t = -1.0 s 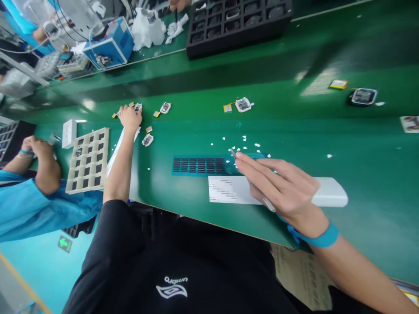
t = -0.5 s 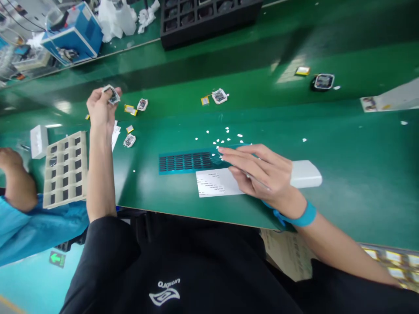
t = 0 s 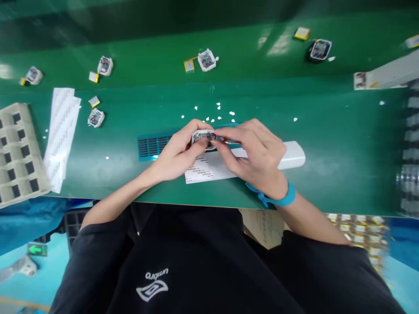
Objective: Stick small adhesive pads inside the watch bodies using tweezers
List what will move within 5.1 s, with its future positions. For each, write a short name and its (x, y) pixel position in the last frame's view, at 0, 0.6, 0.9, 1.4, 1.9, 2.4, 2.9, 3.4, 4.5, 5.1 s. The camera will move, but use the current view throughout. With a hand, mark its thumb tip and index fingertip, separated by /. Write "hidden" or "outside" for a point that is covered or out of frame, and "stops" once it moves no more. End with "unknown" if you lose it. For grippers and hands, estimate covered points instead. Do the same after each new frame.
white open watch body: (204, 139) (197, 145) (197, 145) (199, 147) (199, 149) (202, 152) (200, 149) (198, 150) (196, 149) (196, 147)
metal tweezers: (230, 142) (235, 167) (229, 167) (239, 161) (239, 164) (221, 163) (239, 148) (237, 147) (216, 169) (235, 156)
left hand: (211, 141)/(212, 137) (201, 145)/(206, 145) (199, 144)/(206, 140) (203, 145)/(209, 143) (202, 145)/(209, 144) (200, 151)/(210, 144) (206, 145)/(205, 142) (204, 148)/(203, 144) (202, 147)/(202, 143) (202, 141)/(204, 145)
right hand: (214, 140)/(210, 134) (208, 147)/(201, 146) (209, 147)/(203, 144) (210, 145)/(209, 146) (209, 151)/(208, 147) (211, 144)/(209, 147) (215, 140)/(211, 145) (214, 140)/(210, 145) (211, 148)/(201, 145) (211, 140)/(207, 142)

